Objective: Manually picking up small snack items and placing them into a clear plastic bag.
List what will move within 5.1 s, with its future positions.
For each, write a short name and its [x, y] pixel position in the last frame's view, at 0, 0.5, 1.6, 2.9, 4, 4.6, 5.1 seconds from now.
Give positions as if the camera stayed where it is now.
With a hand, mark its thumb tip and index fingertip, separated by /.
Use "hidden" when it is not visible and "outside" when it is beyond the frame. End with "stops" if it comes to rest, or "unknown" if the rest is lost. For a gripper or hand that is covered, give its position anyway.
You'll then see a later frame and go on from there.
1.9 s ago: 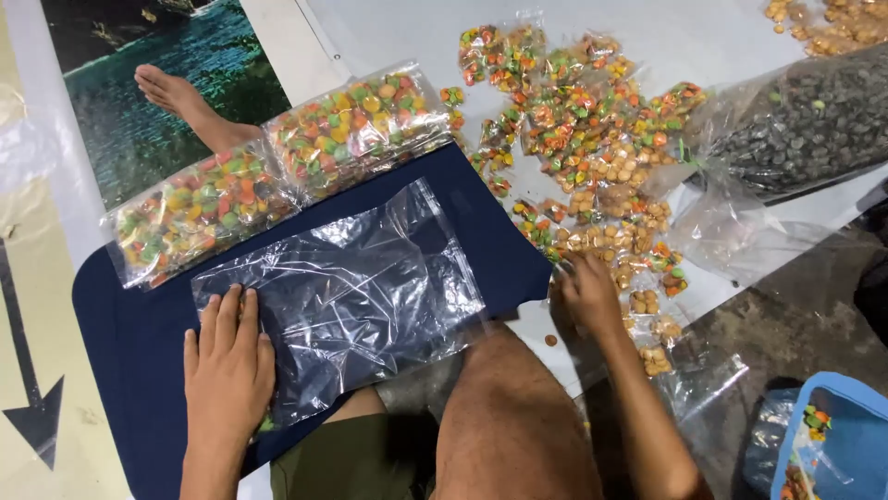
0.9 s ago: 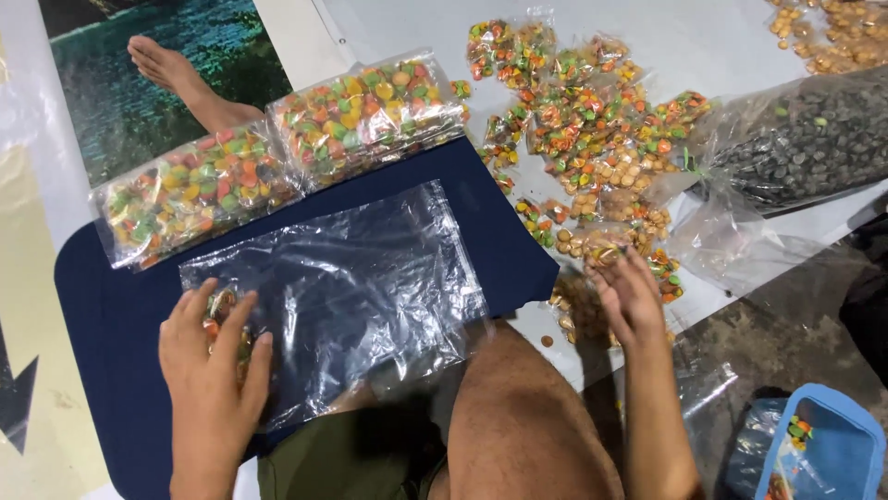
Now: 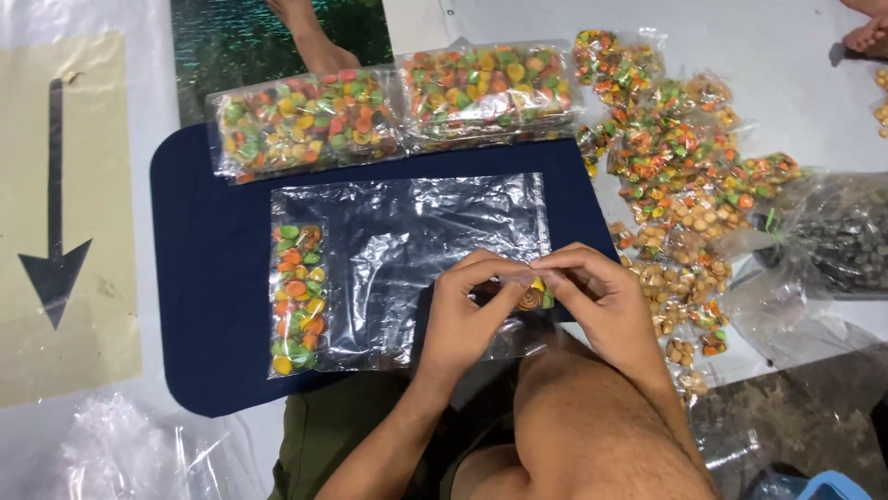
small packet of green, yellow and brown snacks: [534, 293] [535, 298] [526, 300] [525, 294] [536, 280] [565, 258] [564, 243]
left hand: [528, 285]/[533, 277] [521, 280]/[527, 272] [527, 279]/[528, 271] [525, 278]/[524, 270] [530, 285]/[523, 264] [552, 251]/[537, 229] [520, 252]/[504, 255]
right hand: [545, 277]/[533, 265] [536, 280]/[527, 266] [541, 285]/[535, 276] [538, 283]/[529, 262] [554, 277]/[542, 272] [583, 258]/[585, 238] [586, 240]/[582, 232]

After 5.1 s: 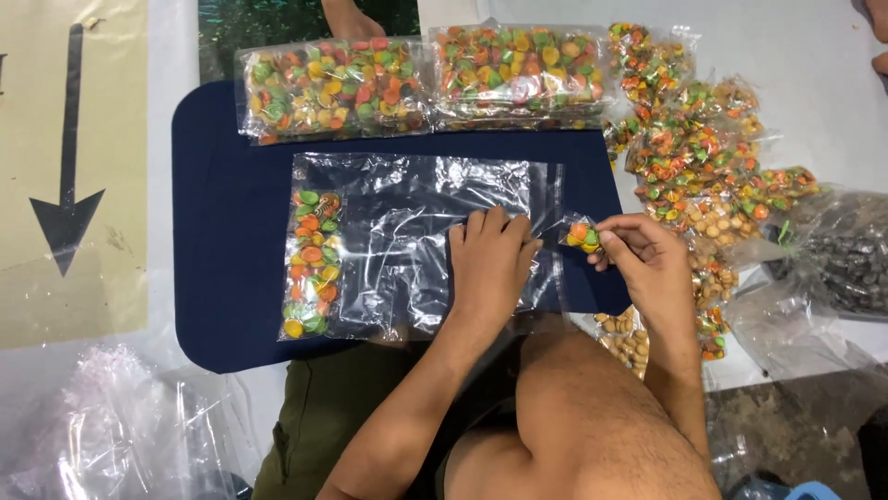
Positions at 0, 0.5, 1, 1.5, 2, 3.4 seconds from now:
large clear plastic bag: [423, 249] [414, 243] [418, 244] [442, 239] [452, 241] [444, 252]
small packet of green, yellow and brown snacks: [581, 236] [482, 211] [387, 187] [362, 175] [351, 178] hidden
left hand: [538, 242]/[522, 244] [520, 230]/[513, 228] [518, 254]/[516, 246] [397, 253]/[395, 235] [365, 258]/[333, 220] [373, 223]/[377, 167]
right hand: [605, 235]/[601, 226] [523, 228]/[511, 212] [394, 209]/[378, 178] [362, 198]/[338, 172] [368, 214]/[351, 159] [575, 170]/[499, 189]

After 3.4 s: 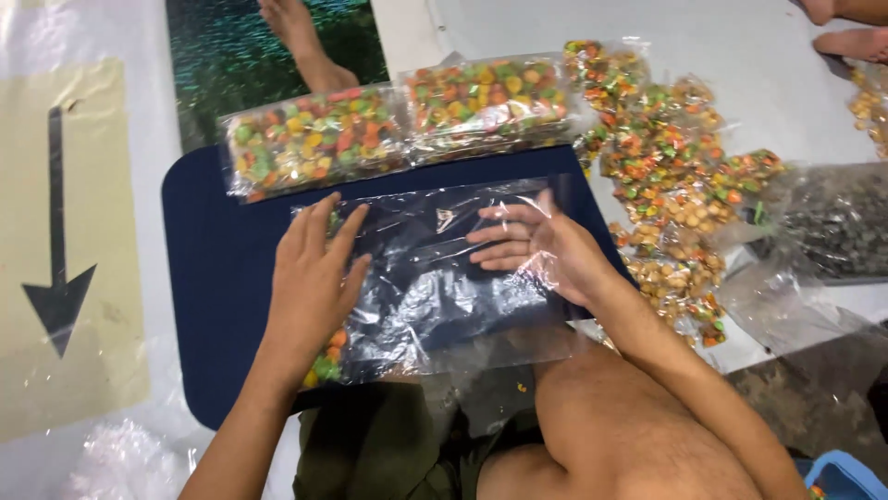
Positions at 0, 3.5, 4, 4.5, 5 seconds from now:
small packet of orange, yellow and brown snacks: hidden hidden hidden [683, 207] [550, 291]

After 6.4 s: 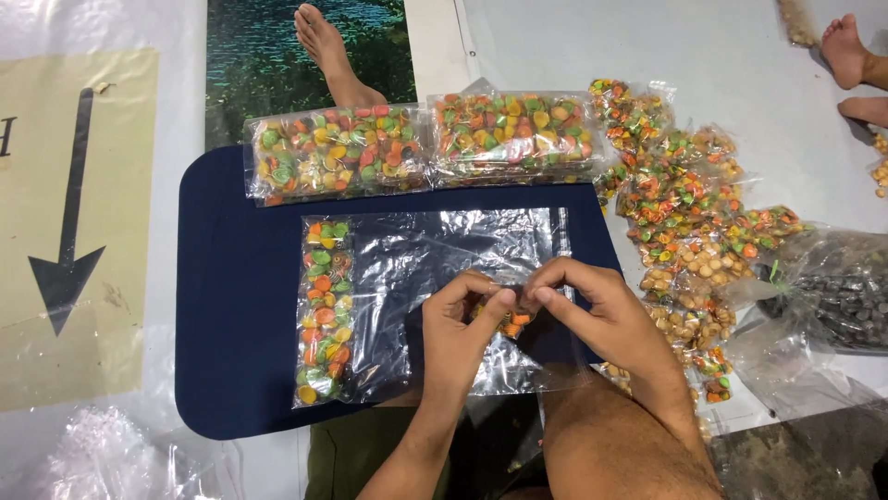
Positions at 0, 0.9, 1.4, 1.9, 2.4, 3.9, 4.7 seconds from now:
small packet of orange, yellow and brown snacks: [506, 315] [534, 292] [526, 292] [531, 307] [515, 289] [593, 288] [451, 321]
left hand: [517, 294]/[510, 300] [526, 298]/[502, 250] [533, 305]/[524, 264] [546, 328]/[522, 294] [537, 303]/[503, 277] [554, 306]/[544, 310] [550, 320]/[542, 317]
right hand: [538, 293]/[526, 302] [560, 264]/[556, 257] [547, 275]/[535, 275] [556, 278]/[539, 279] [528, 309]/[519, 294] [594, 304]/[587, 267] [510, 327]/[466, 289]

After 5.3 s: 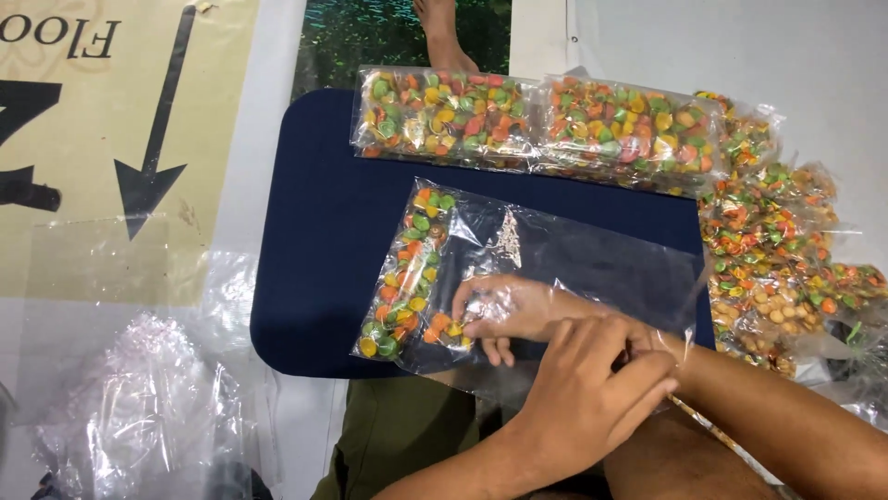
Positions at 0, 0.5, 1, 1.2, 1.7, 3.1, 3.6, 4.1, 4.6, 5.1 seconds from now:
large clear plastic bag: [527, 299] [547, 305] [552, 311] [547, 312] [533, 300] [511, 273] stops
small packet of orange, yellow and brown snacks: [448, 331] [433, 333] [438, 357] [431, 354] [434, 341] stops
small packet of orange, yellow and green snacks: hidden hidden hidden hidden hidden [677, 300] [692, 297] [799, 312] [644, 366] [634, 355]
left hand: [672, 387]/[668, 362] [447, 366]/[421, 280] [434, 340]/[424, 283] [440, 350]/[427, 312] [442, 376]/[444, 342] [445, 389]/[455, 337] [464, 401]/[460, 345] [577, 390]/[589, 362] [625, 360]/[629, 352] [616, 346]/[623, 336]
right hand: [477, 330]/[463, 315] [457, 337]/[456, 321] [444, 352]/[448, 355] [443, 357]/[443, 354] [498, 311]/[472, 304] [707, 328]/[703, 325] [710, 289]/[702, 293] [833, 313]/[830, 309] [680, 351]/[663, 339] [637, 350]/[635, 336]

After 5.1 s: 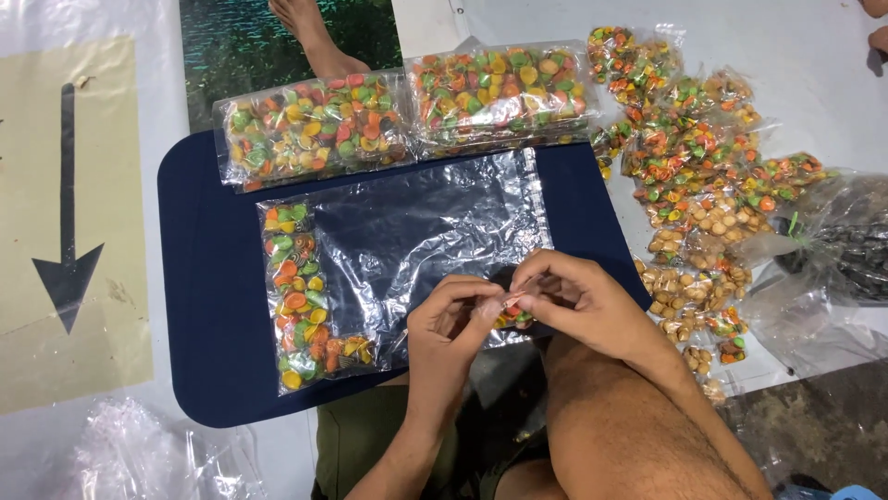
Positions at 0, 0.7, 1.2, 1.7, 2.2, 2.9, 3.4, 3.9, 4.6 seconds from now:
large clear plastic bag: [409, 264] [409, 264] [409, 264] [409, 264] [410, 269] [410, 271] [433, 257] stops
small packet of orange, yellow and green snacks: [513, 312] [525, 313] [524, 283] [579, 258] [556, 263] [372, 296] [354, 303] [352, 307] [353, 312]
left hand: [498, 309]/[503, 297] [514, 318]/[517, 299] [516, 296]/[515, 285] [544, 295]/[510, 279] [523, 277]/[514, 285] [510, 299]/[505, 290] [427, 339]/[420, 318] [351, 342]/[330, 311] [344, 344]/[339, 307]
right hand: [522, 306]/[516, 294] [538, 298]/[531, 293] [555, 303]/[536, 279] [596, 259]/[594, 246] [571, 256]/[560, 251] [403, 288]/[389, 290] [391, 298]/[361, 298] [390, 297]/[353, 299] [384, 300]/[353, 304]

